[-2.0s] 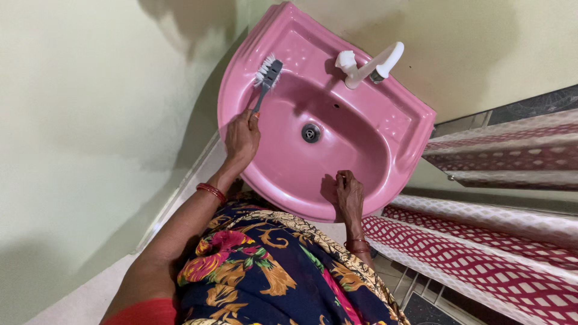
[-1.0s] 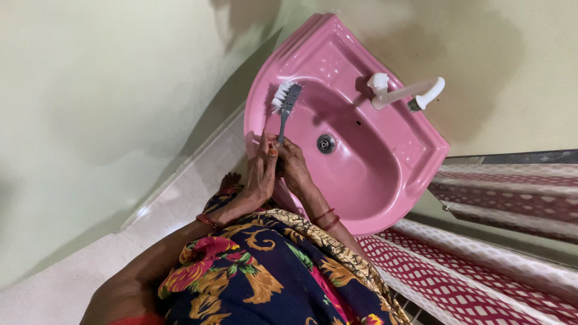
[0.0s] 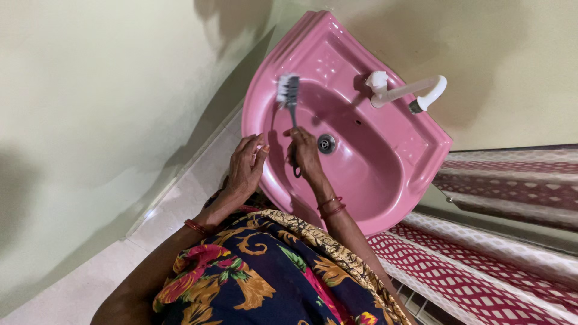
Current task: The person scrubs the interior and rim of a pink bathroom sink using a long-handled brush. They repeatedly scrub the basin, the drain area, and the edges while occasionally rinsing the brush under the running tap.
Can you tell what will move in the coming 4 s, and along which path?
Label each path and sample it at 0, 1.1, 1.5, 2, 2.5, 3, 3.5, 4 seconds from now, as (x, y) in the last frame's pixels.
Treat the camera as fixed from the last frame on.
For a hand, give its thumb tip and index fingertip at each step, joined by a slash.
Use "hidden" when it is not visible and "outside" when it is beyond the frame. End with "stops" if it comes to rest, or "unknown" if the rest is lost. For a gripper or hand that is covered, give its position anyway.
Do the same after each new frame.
grey scrub brush with white bristles: (294, 117) (277, 131) (270, 137) (277, 173) (289, 191) (275, 165) (276, 167) (300, 195)
left hand: (268, 147)/(263, 136) (268, 160)/(274, 150) (266, 161)/(272, 143) (260, 169)/(261, 143) (267, 184)/(270, 160) (257, 159)/(258, 134) (249, 163)/(253, 139) (271, 190)/(279, 169)
right hand: (295, 130)/(285, 136) (286, 140)/(278, 150) (276, 151)/(273, 159) (287, 199)/(284, 197) (298, 207)/(295, 205) (285, 182)/(283, 180) (280, 183)/(281, 180) (311, 215)/(302, 210)

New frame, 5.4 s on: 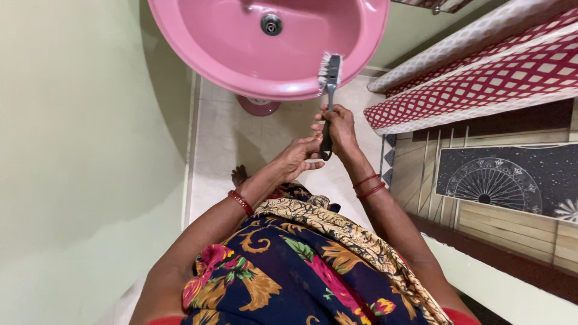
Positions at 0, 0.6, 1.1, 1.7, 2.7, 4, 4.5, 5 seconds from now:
grey scrub brush with white bristles: (331, 97) (317, 101) (285, 101) (262, 98) (295, 101) (371, 98) (390, 72) (377, 101)
left hand: (323, 139)/(326, 142) (310, 145)/(315, 156) (283, 150)/(292, 160) (267, 146)/(277, 156) (292, 150)/(298, 164) (238, 138)/(238, 136) (270, 102)/(268, 92) (287, 79)/(277, 61)
right hand: (328, 112)/(324, 106) (312, 114)/(307, 110) (283, 121)/(279, 114) (264, 116)/(259, 112) (290, 120)/(285, 114) (366, 108)/(359, 106) (388, 77)/(380, 78) (372, 113)/(364, 108)

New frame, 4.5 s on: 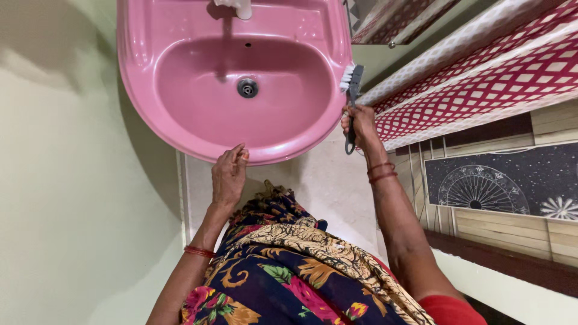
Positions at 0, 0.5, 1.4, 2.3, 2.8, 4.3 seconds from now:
grey scrub brush with white bristles: (351, 102) (345, 130) (371, 87) (363, 108) (358, 38) (317, 125)
left hand: (246, 155)/(244, 146) (257, 132)/(246, 119) (261, 131)/(247, 119) (256, 127)/(243, 121) (257, 128)/(245, 122) (304, 157)/(302, 150)
right hand: (351, 107)/(345, 109) (344, 142)/(336, 139) (374, 95)/(365, 97) (365, 118)/(357, 118) (359, 47)/(353, 55) (313, 135)/(307, 137)

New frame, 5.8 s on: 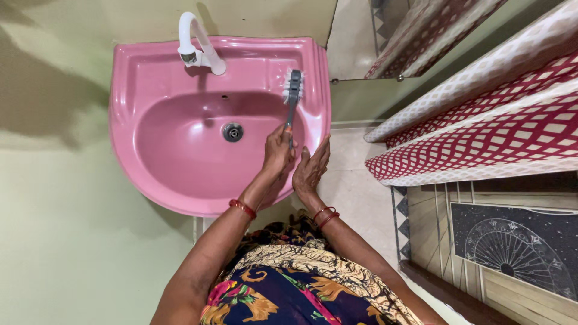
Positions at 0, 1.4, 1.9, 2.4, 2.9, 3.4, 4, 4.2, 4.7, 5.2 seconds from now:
grey scrub brush with white bristles: (292, 111) (284, 98) (261, 103) (249, 101) (246, 94) (230, 107) (245, 124) (238, 123) (193, 135) (158, 148)
left hand: (289, 128)/(294, 127) (281, 112)/(284, 112) (261, 121)/(265, 120) (250, 116)/(254, 116) (248, 110)/(250, 108) (226, 126)/(228, 122) (242, 146)/(245, 141) (234, 146)/(238, 140) (202, 158)/(207, 153) (167, 169)/(173, 164)

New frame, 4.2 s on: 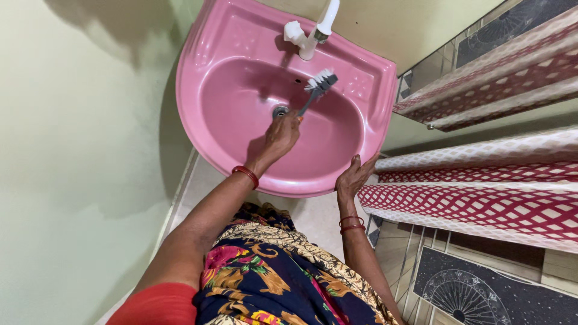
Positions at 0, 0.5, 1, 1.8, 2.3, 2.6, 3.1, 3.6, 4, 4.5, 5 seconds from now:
grey scrub brush with white bristles: (310, 101) (265, 92) (233, 86) (290, 108) (335, 109) (294, 95) (294, 94) (294, 98) (241, 83) (247, 61) (242, 57)
left hand: (296, 119)/(299, 115) (262, 116)/(266, 114) (231, 109)/(234, 108) (281, 126)/(284, 122) (322, 125)/(323, 124) (286, 117)/(288, 111) (282, 115)/(284, 103) (285, 117)/(288, 110) (238, 103)/(239, 98) (246, 81)/(249, 78) (241, 71)/(248, 73)

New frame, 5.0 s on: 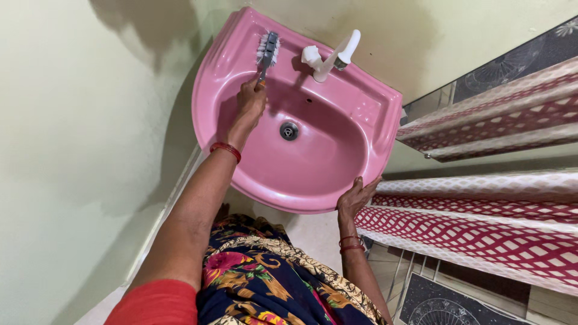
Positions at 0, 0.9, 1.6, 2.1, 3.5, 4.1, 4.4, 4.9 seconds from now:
grey scrub brush with white bristles: (263, 72) (274, 81) (261, 67) (247, 63) (234, 81) (264, 89) (247, 79) (251, 92)
left hand: (260, 84)/(265, 87) (268, 97)/(271, 98) (257, 82)/(260, 81) (245, 81)/(249, 81) (232, 98)/(234, 88) (260, 107)/(264, 109) (243, 97)/(246, 92) (246, 113)/(248, 110)

